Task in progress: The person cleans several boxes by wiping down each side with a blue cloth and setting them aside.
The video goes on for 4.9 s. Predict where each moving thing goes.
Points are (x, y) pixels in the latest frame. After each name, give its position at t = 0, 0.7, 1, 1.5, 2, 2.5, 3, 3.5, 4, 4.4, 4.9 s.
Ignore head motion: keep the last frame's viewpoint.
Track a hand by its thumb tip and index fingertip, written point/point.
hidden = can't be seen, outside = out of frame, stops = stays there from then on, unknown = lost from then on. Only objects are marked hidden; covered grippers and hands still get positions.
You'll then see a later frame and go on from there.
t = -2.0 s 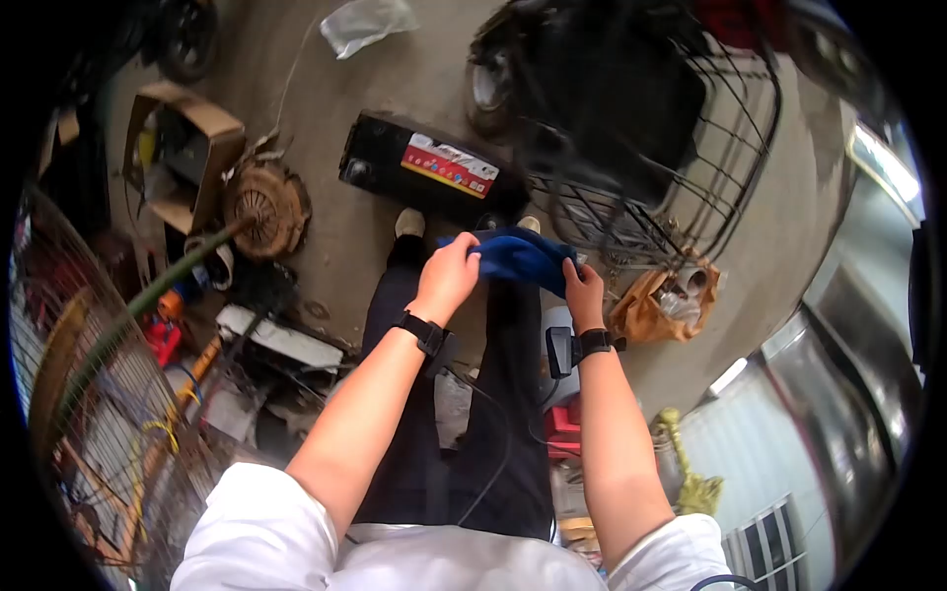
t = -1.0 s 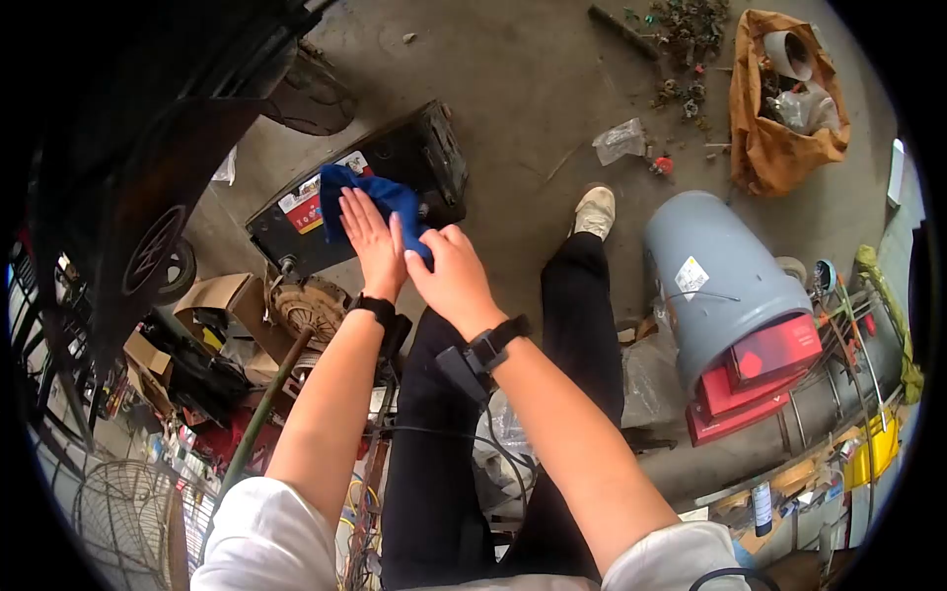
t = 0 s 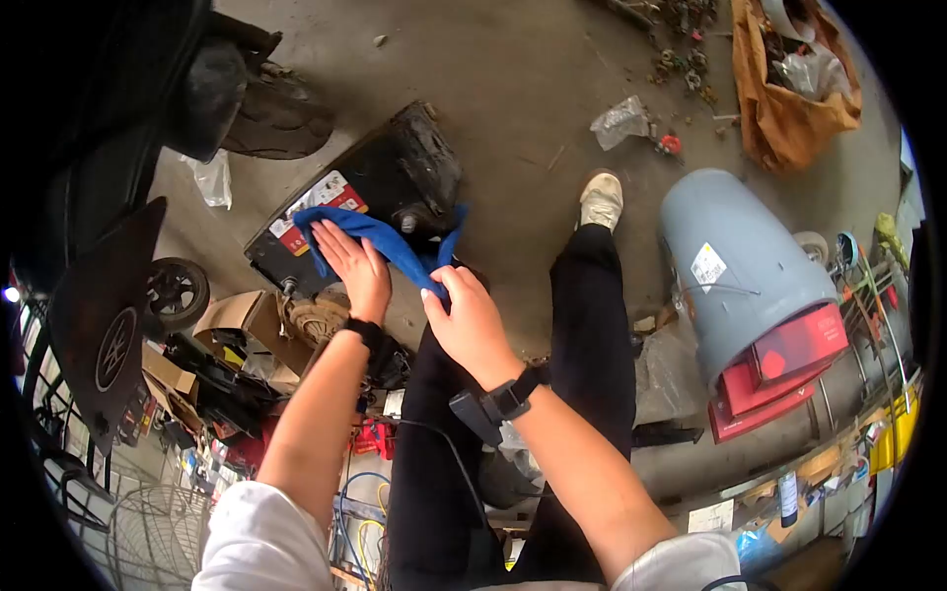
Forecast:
blue cloth: (382, 239) (437, 175) (425, 185) (435, 187) (436, 167) (427, 192) (419, 204) (434, 185) (833, 492) hidden hidden
left hand: (366, 237)/(325, 220) (428, 214)/(423, 175) (423, 233)/(402, 190) (415, 232)/(396, 189) (409, 245)/(412, 203) (414, 229)/(392, 185) unknown
right hand: (428, 294)/(437, 282) (438, 171)/(442, 151) (442, 178)/(432, 140) (457, 157)/(459, 153) (437, 122)/(415, 125) (429, 152)/(431, 135) (437, 171)/(449, 159) (473, 178)/(473, 180) unknown

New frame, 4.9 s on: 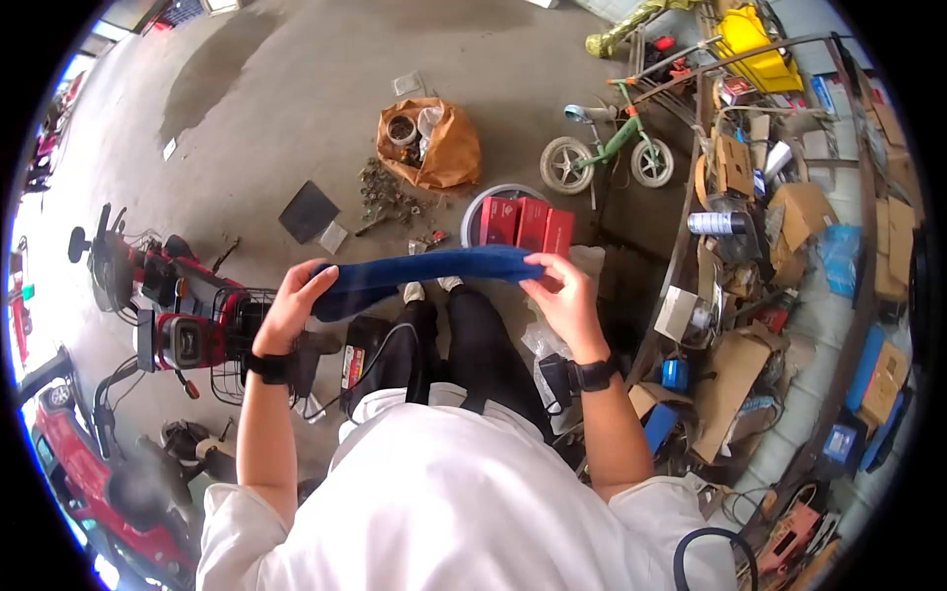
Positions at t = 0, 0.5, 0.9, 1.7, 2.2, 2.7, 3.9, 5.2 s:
blue cloth: (422, 273) (499, 285) (540, 296) (595, 295) (610, 277) (586, 299) (578, 302) (617, 226)
small red box: (500, 222) (500, 222) (500, 222) (500, 222) (500, 222) (500, 222) (499, 227) (570, 231)
left hand: (335, 266)/(339, 280) (431, 243)/(450, 239) (453, 278)/(472, 251) (551, 294)/(566, 276) (603, 308)/(630, 283) (505, 219)/(502, 201) (500, 225)/(493, 220) (536, 185)/(572, 225)
right hand: (527, 280)/(529, 258) (599, 269)/(584, 257) (623, 335)/(623, 308) (623, 317)/(625, 304) (612, 292)/(610, 280) (590, 314)/(591, 304) (582, 311)/(584, 306) (590, 248)/(586, 227)

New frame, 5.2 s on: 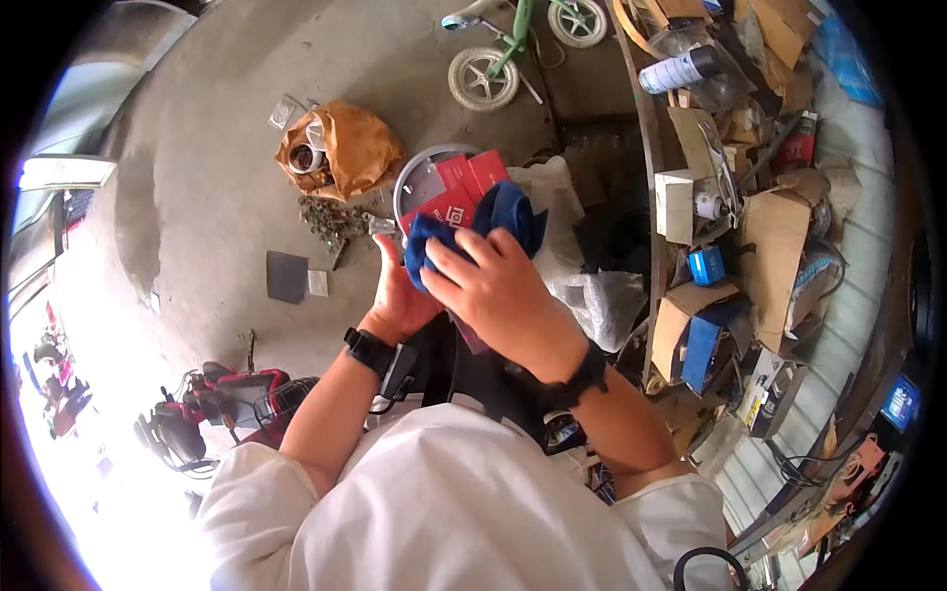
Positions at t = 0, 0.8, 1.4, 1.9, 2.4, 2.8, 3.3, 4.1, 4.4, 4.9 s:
blue cloth: (481, 229) (490, 262) (488, 344) (514, 406) (530, 323) (469, 414) (509, 370) (419, 432) (489, 272) (455, 373)
small red box: (447, 244) (450, 269) (442, 326) (414, 336) (396, 308) (354, 269) (381, 236) (373, 300) (377, 310) (371, 325)
left hand: (365, 233)/(452, 225) (470, 313)/(446, 240) (446, 374)/(426, 283) (333, 374)/(385, 256) (295, 277)/(399, 233) (260, 239)/(358, 197) (286, 208)/(361, 177) (404, 296)/(441, 263) (384, 306)/(445, 275) (359, 287)/(464, 263)
right hand: (451, 292)/(431, 269) (501, 257)/(499, 235) (498, 346)/(503, 315) (520, 383)/(558, 337) (546, 300)/(544, 224) (468, 405)/(447, 390) (496, 381)/(496, 373) (414, 463)/(390, 493) (490, 255)/(514, 195) (449, 375)/(449, 380)

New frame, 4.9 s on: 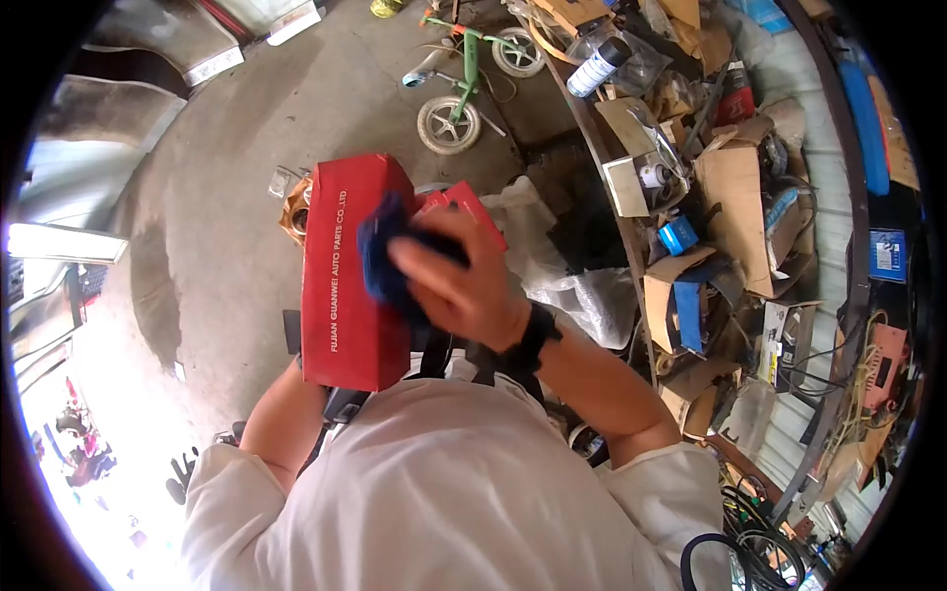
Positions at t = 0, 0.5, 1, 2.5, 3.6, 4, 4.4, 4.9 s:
blue cloth: (397, 259) (475, 150) (521, 227) (463, 211) (468, 254) (512, 281) (504, 288) (523, 259)
small red box: (358, 272) (413, 279) (449, 279) (436, 286) (424, 280) (417, 267) (419, 260) (424, 232)
left hand: (346, 235)/(410, 221) (361, 221)/(434, 229) (450, 251)/(431, 207) (459, 286)/(429, 232) (412, 286)/(396, 253) (415, 258)/(414, 230) (410, 244)/(414, 220) (412, 211)/(417, 184)
right hand: (399, 272)/(388, 252) (468, 99)/(463, 85) (511, 189)/(493, 187) (444, 271)/(422, 227) (473, 256)/(474, 248) (515, 285)/(517, 279) (507, 289)/(509, 283) (528, 260)/(533, 250)

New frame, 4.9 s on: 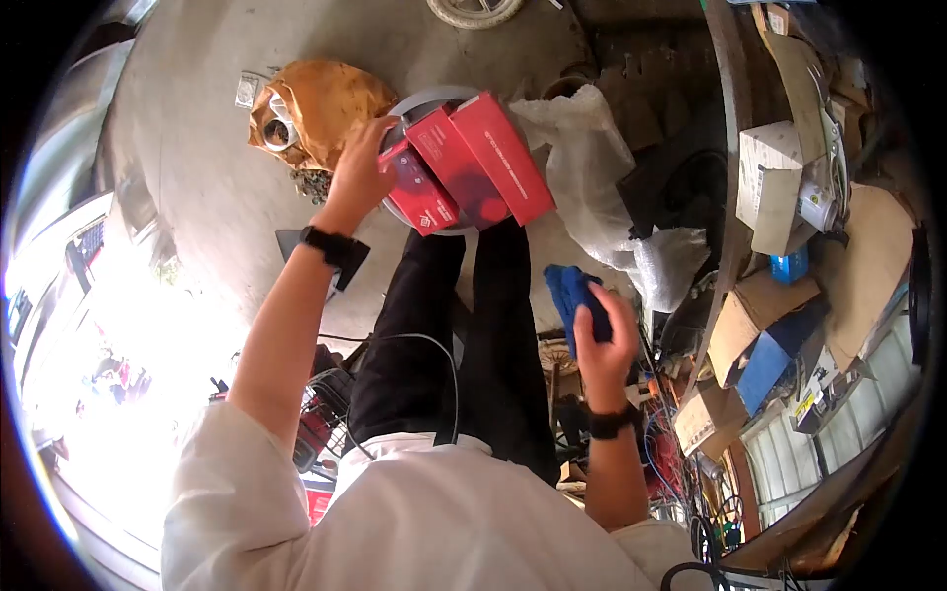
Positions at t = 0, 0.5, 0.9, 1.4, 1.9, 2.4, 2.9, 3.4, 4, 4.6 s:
blue cloth: (574, 303) (724, 386) (662, 392) (628, 378) hidden hidden hidden hidden outside hidden
long red box: (456, 165) (456, 165) (472, 181) (471, 190) (555, 511) outside outside outside outside outside
left hand: (389, 164)/(394, 116) (423, 156)/(453, 108) (419, 171)/(453, 120) (408, 173)/(454, 146) (433, 459)/(466, 485) outside outside outside outside outside
right hand: (583, 307)/(596, 288) (648, 462)/(721, 436) (630, 451)/(668, 440) (609, 400)/(635, 386) (680, 464)/(621, 404) outside outside unknown

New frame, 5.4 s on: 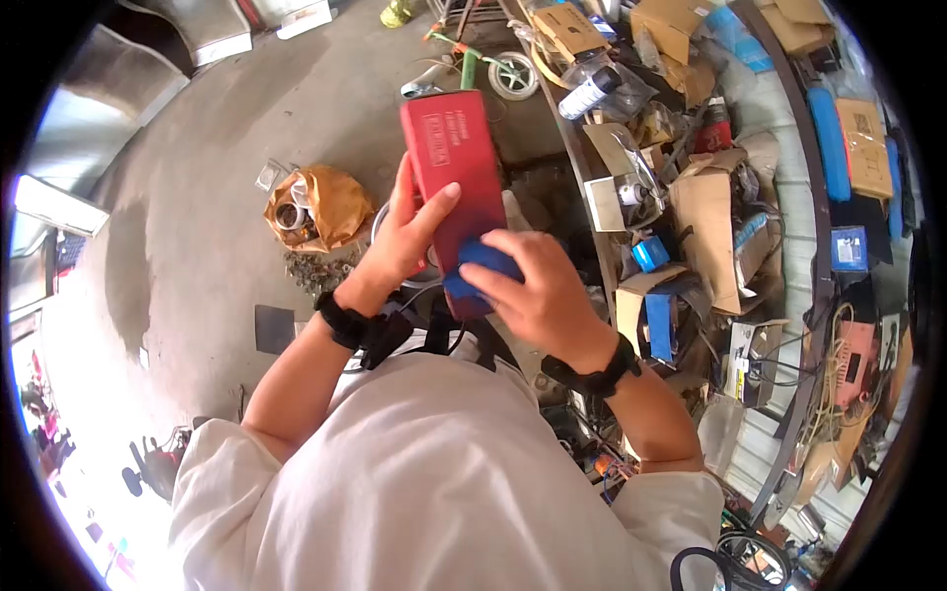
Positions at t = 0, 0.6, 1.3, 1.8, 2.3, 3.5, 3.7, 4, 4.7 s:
blue cloth: (484, 269) (508, 270) (557, 160) (463, 286) (518, 238) (481, 256) (493, 194) (495, 198) (528, 159)
long red box: (459, 199) (505, 213) (505, 244) (430, 195) (459, 203) (428, 199) (446, 209) (439, 195) (456, 227)
left hand: (449, 184)/(422, 147) (485, 277)/(474, 154) (502, 316)/(483, 184) (445, 246)/(406, 166) (434, 255)/(444, 188) (399, 193)/(443, 191) (412, 199)/(448, 195) (399, 187)/(443, 181) (418, 212)/(453, 201)
right hand: (494, 289)/(474, 268) (504, 288)/(488, 260) (546, 169)/(544, 138) (467, 301)/(451, 278) (501, 224)/(514, 188) (477, 313)/(463, 272) (489, 199)/(483, 155) (478, 263)/(469, 222) (509, 154)/(529, 118)

